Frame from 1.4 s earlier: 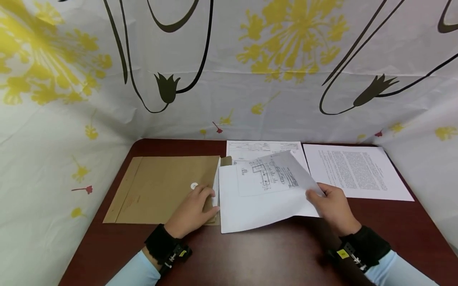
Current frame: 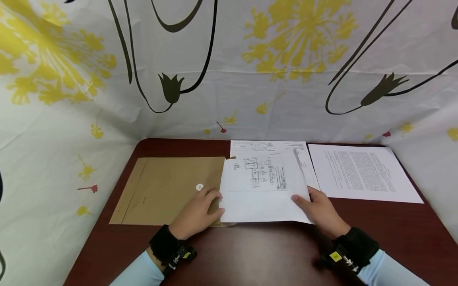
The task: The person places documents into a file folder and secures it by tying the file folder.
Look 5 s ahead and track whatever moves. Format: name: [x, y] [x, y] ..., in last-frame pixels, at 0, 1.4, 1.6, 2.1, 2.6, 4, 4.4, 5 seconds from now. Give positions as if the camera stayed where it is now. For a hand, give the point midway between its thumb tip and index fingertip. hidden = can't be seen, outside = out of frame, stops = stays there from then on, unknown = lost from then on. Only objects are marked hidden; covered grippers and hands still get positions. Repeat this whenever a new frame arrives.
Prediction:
white document with small diagram: [262, 188] [246, 192] [245, 192] [244, 191] [238, 189] [228, 189] [229, 189] [225, 188]
right hand: [295, 193] [274, 198] [271, 198] [268, 202] [259, 201] [237, 199] [237, 203] [232, 202]

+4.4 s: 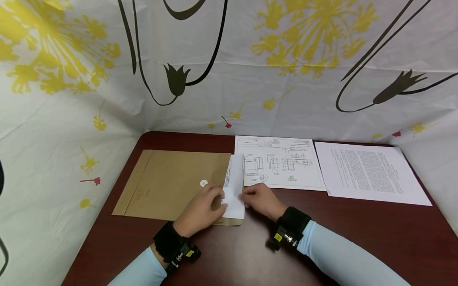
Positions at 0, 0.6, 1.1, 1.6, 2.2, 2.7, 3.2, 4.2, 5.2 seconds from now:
white document with small diagram: [234, 186] [229, 185] [227, 184] [225, 189] [224, 191] [225, 190] hidden hidden hidden
stapled text document: [370, 172] [370, 172] [370, 172] [370, 172] [370, 172] [370, 172] [370, 172] [378, 195] [382, 217]
right hand: [242, 200] [236, 200] [231, 199] [228, 198] [226, 198] [228, 199] [296, 197] [341, 218] [364, 214]

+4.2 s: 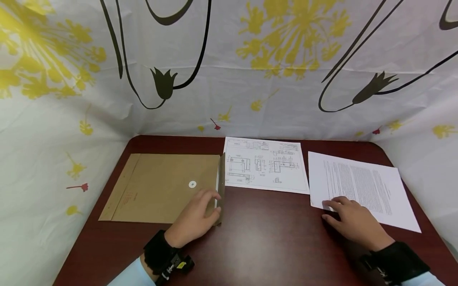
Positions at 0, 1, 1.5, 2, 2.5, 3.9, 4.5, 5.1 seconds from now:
stapled text document: [359, 188] [364, 210] [365, 215] [366, 224] [369, 223] [277, 199] [275, 200] [292, 183]
left hand: [222, 205] [225, 208] [225, 208] [226, 210] [227, 211] [246, 215] [240, 205] [233, 198]
right hand: [327, 213] [349, 208] [377, 196] [383, 208] [386, 207] [303, 195] [316, 188] [326, 193]

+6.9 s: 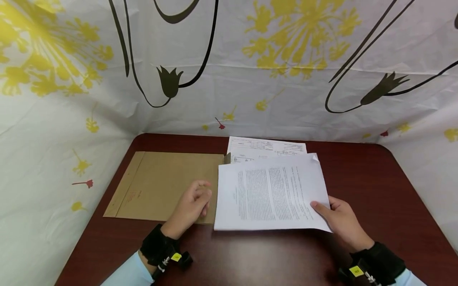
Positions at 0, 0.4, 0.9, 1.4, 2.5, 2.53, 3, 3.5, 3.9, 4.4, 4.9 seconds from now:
stapled text document: [270, 194] [273, 193] [273, 193] [271, 184] [265, 185] [265, 185] [267, 185] [268, 186] [268, 184] [264, 182] [258, 188]
left hand: [214, 190] [226, 209] [223, 212] [223, 211] [223, 212] [222, 212] [222, 218] stops
right hand: [314, 200] [316, 197] [316, 196] [313, 184] [304, 184] [305, 184] [306, 184] [310, 185] [309, 181] [300, 187] [296, 193]

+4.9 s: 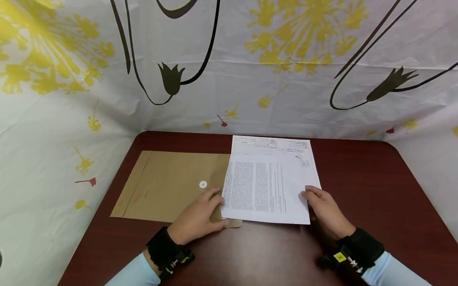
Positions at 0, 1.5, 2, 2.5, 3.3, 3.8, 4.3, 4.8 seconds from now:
stapled text document: [263, 187] [249, 189] [245, 190] [243, 186] [238, 185] [238, 187] [237, 187] [233, 188]
left hand: [228, 216] [229, 219] [229, 219] [227, 219] [225, 219] [225, 203] [221, 192] [224, 192]
right hand: [301, 192] [272, 198] [268, 203] [265, 200] [256, 198] [255, 201] [252, 201] [245, 200]

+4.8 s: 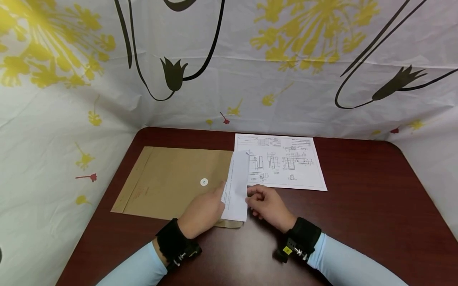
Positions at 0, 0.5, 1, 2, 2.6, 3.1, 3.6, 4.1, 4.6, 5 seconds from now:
technical drawing document: [278, 161] [278, 161] [278, 161] [278, 161] [284, 166] [298, 177] [300, 182] [302, 189] [302, 191] [303, 199]
right hand: [248, 199] [247, 202] [238, 200] [251, 190] [289, 204] [299, 219] [317, 194] [324, 197] [331, 184] [334, 191]

